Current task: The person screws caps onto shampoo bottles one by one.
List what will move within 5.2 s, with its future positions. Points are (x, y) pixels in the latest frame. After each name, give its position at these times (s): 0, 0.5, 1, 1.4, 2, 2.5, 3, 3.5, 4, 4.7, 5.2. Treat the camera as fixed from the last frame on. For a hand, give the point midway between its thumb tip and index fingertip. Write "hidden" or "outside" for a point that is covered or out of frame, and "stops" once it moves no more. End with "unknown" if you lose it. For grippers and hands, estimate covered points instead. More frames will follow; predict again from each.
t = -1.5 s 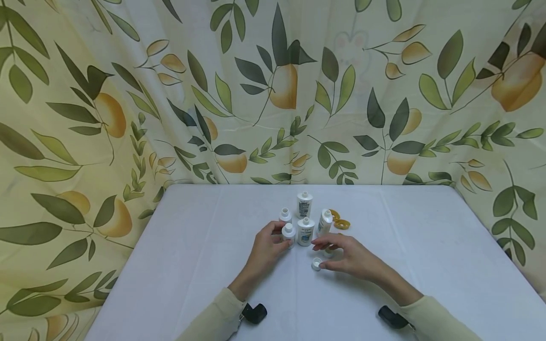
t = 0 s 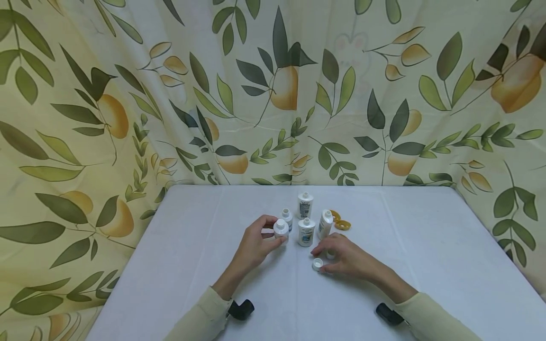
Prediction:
small white shampoo bottle: (281, 231) (274, 227) (268, 224) (262, 222) (256, 222) (254, 222) (257, 222) (262, 222) (271, 221) (280, 220) (282, 220)
white bottle cap: (317, 264) (317, 264) (318, 263) (315, 258) (312, 249) (310, 241) (310, 234) (315, 227) (315, 220) (317, 208) (315, 202)
left hand: (293, 230) (287, 227) (280, 224) (274, 223) (268, 221) (266, 221) (269, 223) (275, 222) (282, 220) (291, 219) (293, 219)
right hand: (324, 262) (325, 263) (326, 263) (325, 259) (321, 250) (319, 243) (319, 234) (320, 228) (323, 221) (325, 208) (324, 199)

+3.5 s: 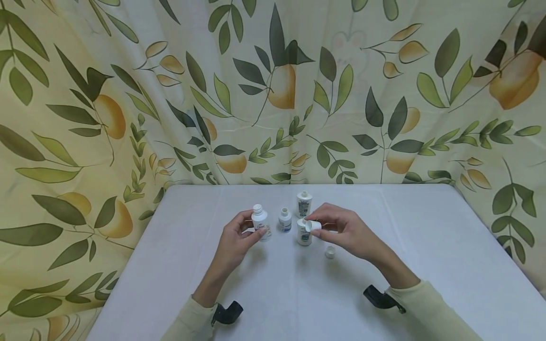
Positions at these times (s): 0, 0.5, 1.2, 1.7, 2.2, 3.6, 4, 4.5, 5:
small white shampoo bottle: (260, 222) (269, 220) (278, 219) (281, 220) (286, 221) (294, 225) stops
white bottle cap: (313, 226) (314, 219) (315, 207) (313, 201) (310, 195) (295, 206) stops
left hand: (273, 221) (281, 219) (289, 218) (291, 219) (296, 220) (306, 222) stops
right hand: (319, 227) (322, 219) (323, 206) (323, 198) (319, 195) (305, 205) stops

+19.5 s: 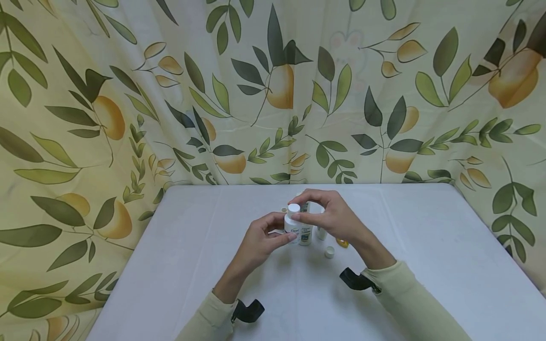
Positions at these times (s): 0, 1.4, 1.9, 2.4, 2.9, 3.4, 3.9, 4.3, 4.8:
small white shampoo bottle: (293, 227) (289, 224) (287, 225) (283, 228) (279, 230) (274, 232) (269, 236) (263, 239) (256, 242)
white bottle cap: (293, 209) (290, 208) (287, 213) (284, 218) (279, 222) (274, 224) (269, 228) (264, 231) (257, 236)
left hand: (304, 226) (301, 224) (299, 227) (296, 227) (291, 229) (288, 230) (282, 234) (277, 237) (269, 242)
right hand: (302, 212) (298, 210) (295, 214) (291, 219) (286, 223) (281, 226) (278, 230) (273, 233) (264, 236)

